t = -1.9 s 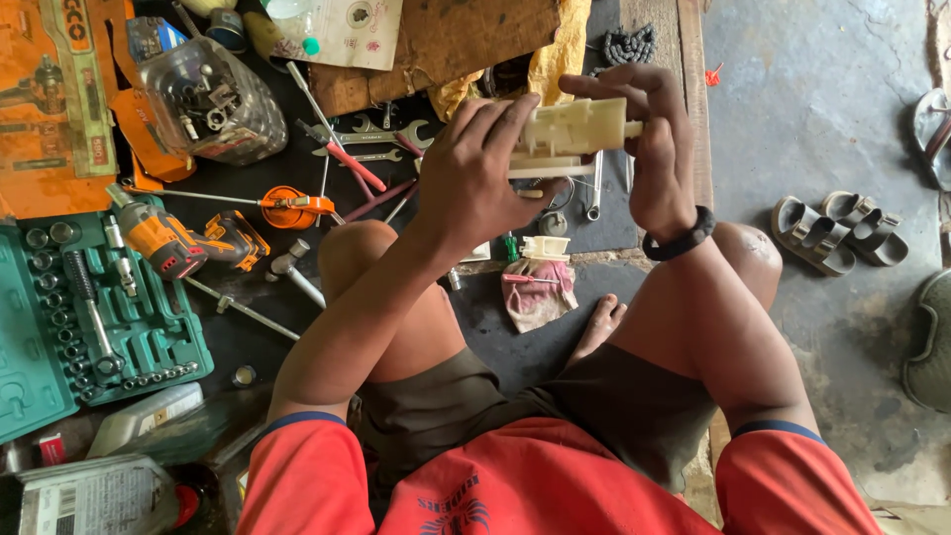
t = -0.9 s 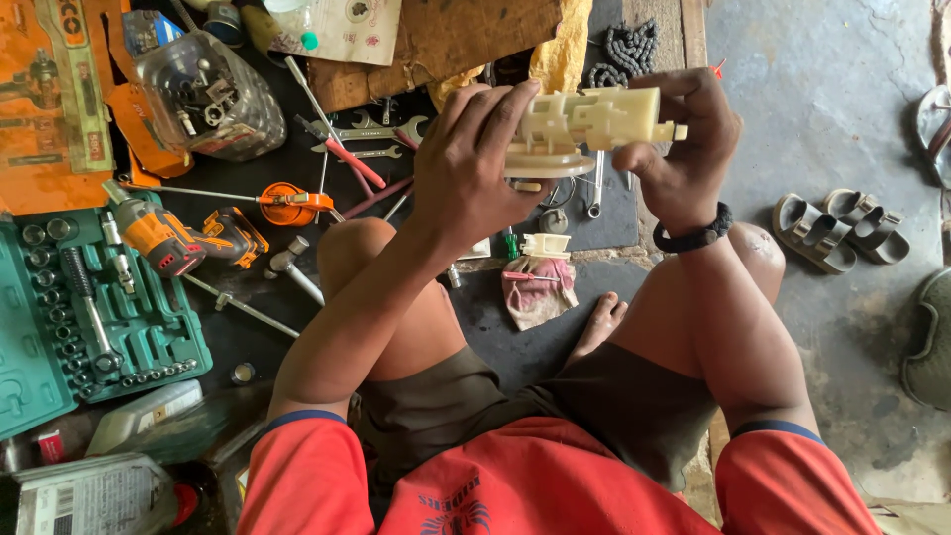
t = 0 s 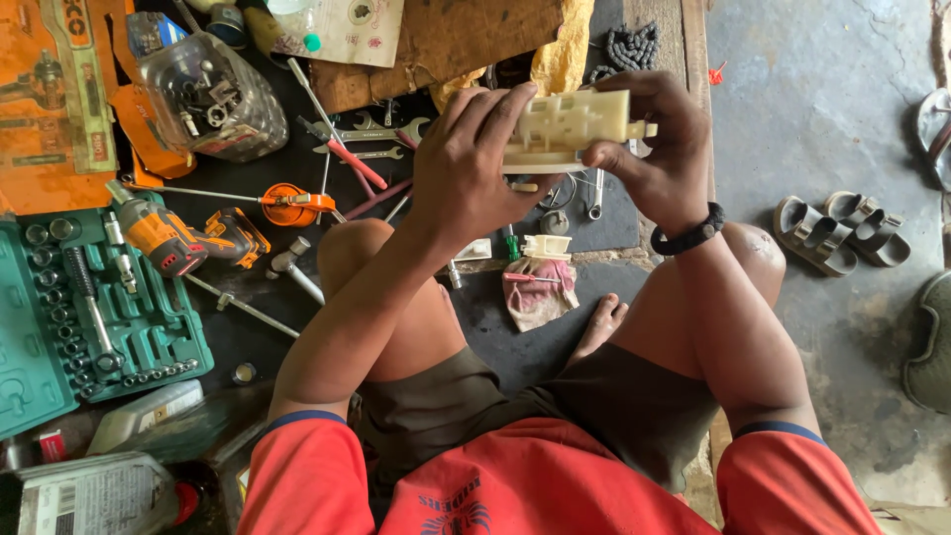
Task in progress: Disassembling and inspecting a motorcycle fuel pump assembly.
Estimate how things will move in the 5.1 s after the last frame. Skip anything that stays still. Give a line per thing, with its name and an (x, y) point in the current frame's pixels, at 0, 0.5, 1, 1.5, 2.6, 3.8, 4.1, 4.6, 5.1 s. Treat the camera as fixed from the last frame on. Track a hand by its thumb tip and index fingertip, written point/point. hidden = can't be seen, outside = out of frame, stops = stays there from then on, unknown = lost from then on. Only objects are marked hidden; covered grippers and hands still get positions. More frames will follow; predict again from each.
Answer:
cream plastic fuel pump assembly: (547, 126) (553, 131) (583, 197) (583, 211) (573, 167) (584, 172) (588, 162) (549, 135) (532, 114)
left hand: (558, 162)/(530, 78) (562, 165)/(537, 82) (584, 228)/(576, 136) (577, 177)/(608, 165) (593, 261)/(557, 63) (591, 262)/(576, 69) (595, 252)/(575, 70) (526, 167)/(536, 39) (473, 77)/(545, 78)
right hand: (589, 163)/(612, 90) (740, 139)/(616, 87) (681, 217)/(554, 117) (673, 318)/(597, 83) (585, 256)/(589, 108) (587, 283)/(646, 132) (590, 270)/(647, 131) (665, 222)/(622, 70) (621, 158)/(574, 109)

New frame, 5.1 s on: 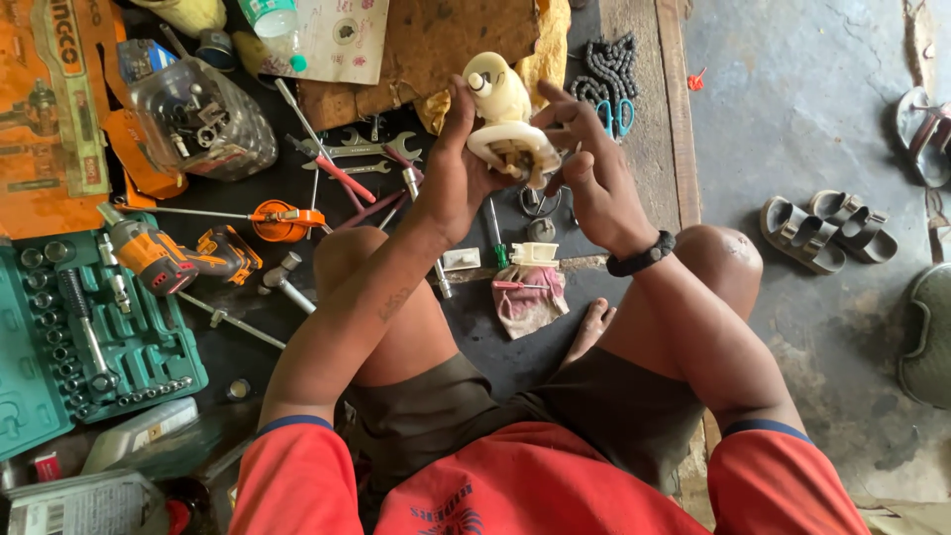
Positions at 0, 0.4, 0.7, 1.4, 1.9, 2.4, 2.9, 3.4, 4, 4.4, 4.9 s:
cream plastic fuel pump assembly: (505, 122) (510, 134) (538, 128) (550, 120) (485, 121) (486, 131) (482, 109) (481, 100) (477, 89) (493, 109) (503, 111)
cream plastic filter housing: (533, 253) (533, 253) (533, 253) (533, 253) (533, 253) (533, 253) (533, 253) (503, 224) (598, 99) (677, 117) (651, 45)
left hand: (446, 89)/(518, 88) (452, 92)/(527, 111) (477, 101)/(541, 119) (530, 126)/(541, 132) (459, 99)/(517, 95) (443, 83)/(504, 92) (473, 93)/(511, 57) (485, 93)/(507, 62) (496, 97)/(490, 65) (548, 141)/(484, 59) (551, 145)/(489, 66)
right hand: (587, 158)/(546, 115) (528, 154)/(547, 119) (559, 135)/(564, 126) (580, 109)/(589, 123) (822, 81)/(689, 13) (526, 124)/(574, 67) (533, 238)/(532, 212) (518, 243)/(540, 219) (585, 137)/(694, 103) (686, 147)/(800, 98) (701, 74)/(634, 67)

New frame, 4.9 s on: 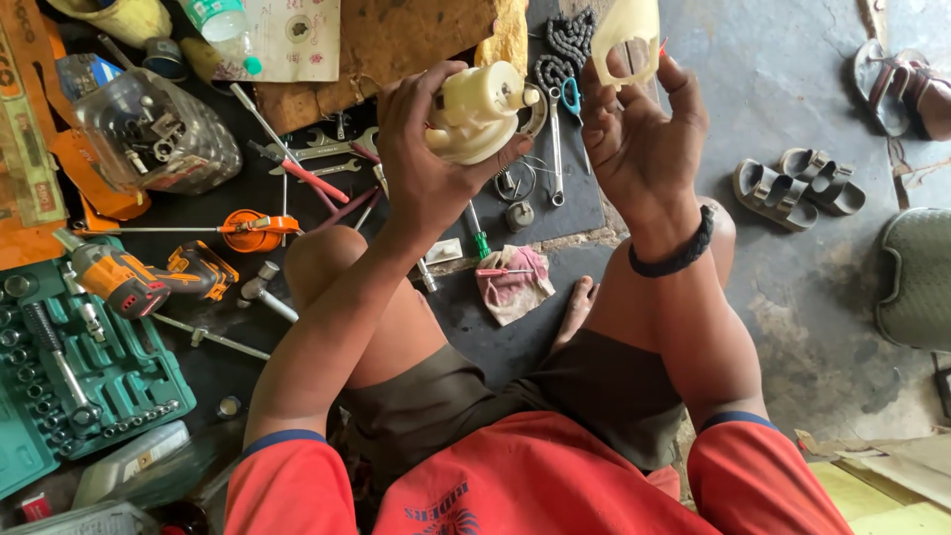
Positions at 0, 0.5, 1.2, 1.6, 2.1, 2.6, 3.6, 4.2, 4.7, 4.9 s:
cream plastic fuel pump assembly: (478, 113) (468, 113) (471, 117) (472, 119) (476, 125) (458, 121) (464, 129) (471, 134) (478, 148) (478, 148)
cream plastic filter housing: (627, 39) (609, 54) (604, 87) (592, 90) (647, 48) (583, 132) (539, 140) (532, 142) (527, 154) (523, 155)
left hand: (529, 143)/(460, 69) (525, 145)/(458, 71) (529, 151)/(460, 74) (532, 150)/(461, 74) (525, 146)/(459, 65) (497, 133)/(438, 68) (500, 142)/(465, 76) (508, 176)/(470, 84) (506, 173)/(482, 96) (505, 172)/(482, 97)
right hand: (670, 59)/(604, 57) (621, 92)/(597, 56) (662, 101)/(643, 62) (635, 98)/(640, 59) (711, 67)/(696, 9) (617, 148)/(636, 114) (556, 150)/(581, 117) (551, 152)/(560, 91) (549, 158)/(566, 115) (547, 159)/(569, 121)

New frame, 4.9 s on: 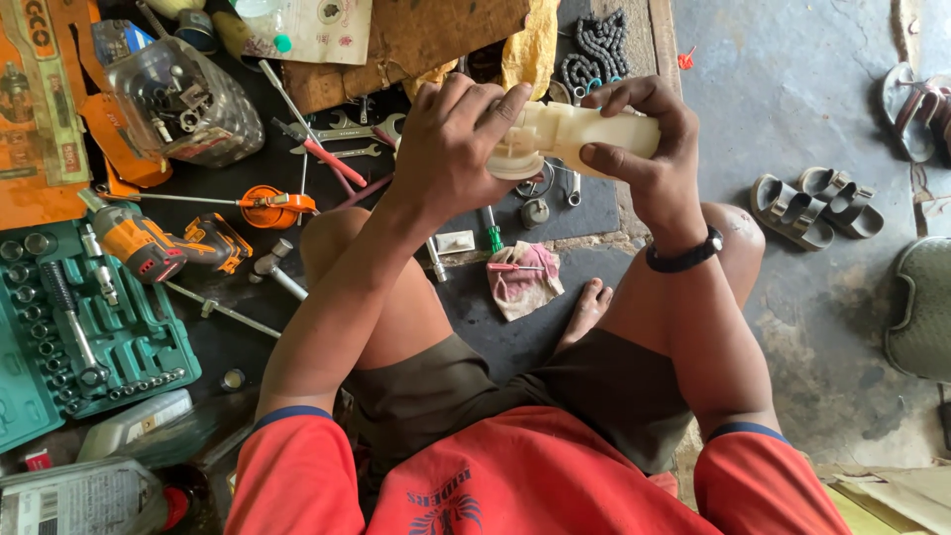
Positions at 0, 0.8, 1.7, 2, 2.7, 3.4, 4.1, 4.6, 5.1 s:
cream plastic fuel pump assembly: (514, 137) (520, 136) (500, 115) (522, 140) (504, 134) (485, 143) (516, 196) (488, 150) (508, 160)
cream plastic filter housing: (603, 137) (597, 139) (624, 121) (634, 160) (627, 134) (614, 152) (608, 114) (505, 93) (573, 64)
flat fuel strainer pad: (455, 241) (455, 241) (455, 241) (455, 241) (455, 241) (455, 241) (455, 241) (455, 241) (512, 209)
left hand: (539, 163)/(524, 84) (538, 162)/(519, 89) (471, 112)/(481, 63) (492, 118)/(502, 107) (464, 93)/(482, 116) (439, 72)/(474, 112) (523, 156)/(548, 167) (515, 156)/(507, 80) (530, 184)/(528, 84)
right hand: (585, 153)/(611, 116) (579, 139)/(599, 114) (636, 114)/(652, 69) (693, 73)/(665, 93) (728, 54)/(635, 98) (619, 208)/(609, 105) (633, 110)/(616, 83) (520, 86)/(512, 91) (456, 264)/(452, 250)

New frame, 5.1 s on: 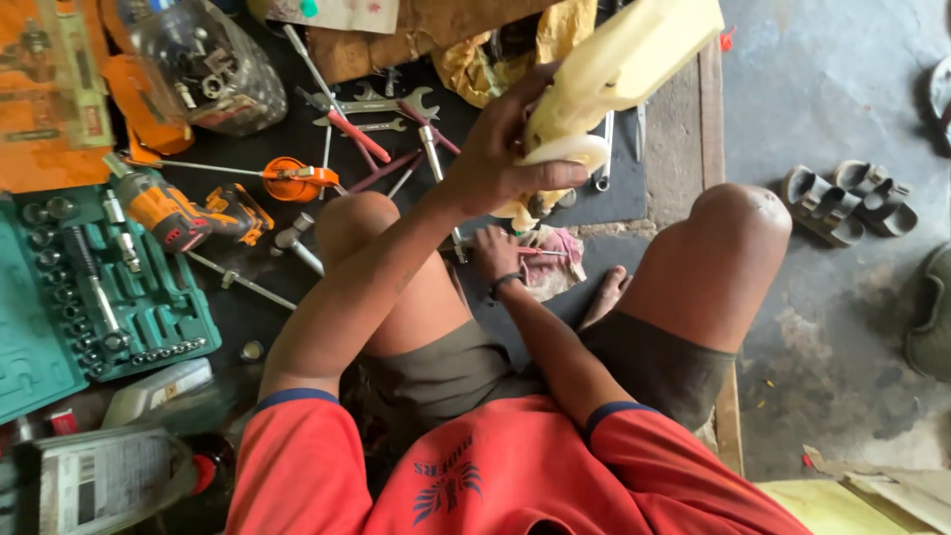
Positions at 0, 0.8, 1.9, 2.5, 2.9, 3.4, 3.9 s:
cream plastic fuel pump assembly: (556, 155) (566, 158) (567, 171) stops
cream plastic filter housing: (639, 53) (661, 90) (665, 127) (659, 126) (664, 119) (652, 118) (661, 122)
flat fuel strainer pad: (557, 207) (853, 113) (854, 107) (804, 109) (774, 110) (752, 95) (927, 60)
left hand: (579, 183)/(584, 71) (585, 199)/(597, 86) (587, 219)/(601, 115) (587, 216)/(601, 110) (589, 212)/(608, 111) (583, 213)/(604, 114) (582, 215)/(600, 117)
right hand: (475, 245)/(473, 230) (932, 103)/(875, 63) (849, 85)/(943, 70) (758, 105)/(846, 78) (733, 97)/(772, 74) (705, 106)/(770, 87) outside

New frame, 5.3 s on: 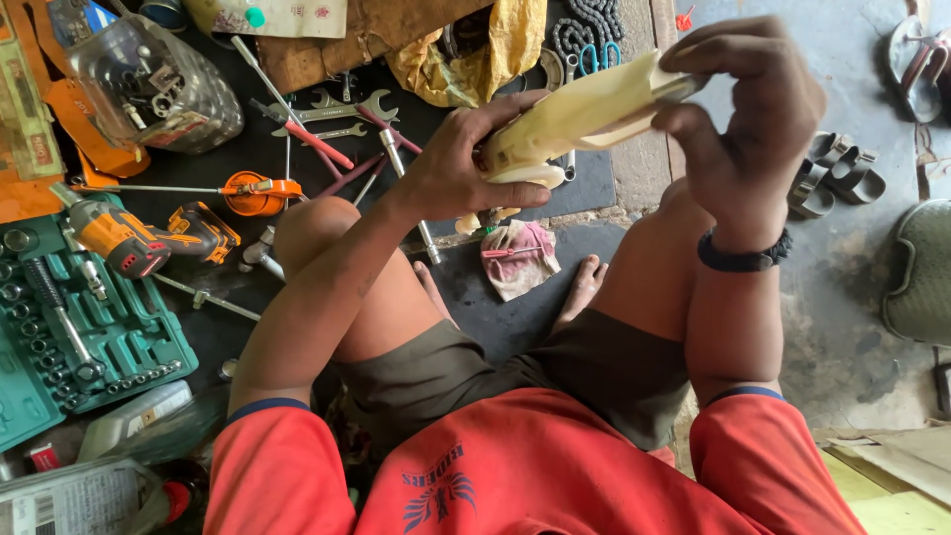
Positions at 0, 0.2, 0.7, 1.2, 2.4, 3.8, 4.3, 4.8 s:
cream plastic fuel pump assembly: (514, 158) (514, 157) (521, 142) (555, 158) (539, 138) (511, 131) stops
cream plastic filter housing: (603, 104) (604, 106) (598, 68) (636, 85) (736, 56) (600, 51) (601, 39) (591, 45)
flat fuel strainer pad: (669, 92) (667, 91) (681, 42) (720, 66) hidden (621, 54) (625, 40) (604, 47)
left hand: (544, 203)/(551, 99) (543, 203)/(548, 98) (558, 173)/(541, 72) (572, 177)/(546, 83) (555, 174)/(549, 99) (527, 150)/(539, 67) (531, 158)/(532, 82) (531, 155)/(530, 65)
right hand: (629, 119)/(688, 60) (643, 103)/(688, 75) (587, 121)/outside (653, 55)/(704, 33) (808, 22)/outside (645, 28)/(644, 25) (665, 11)/(652, 26) (634, 37)/(645, 31)

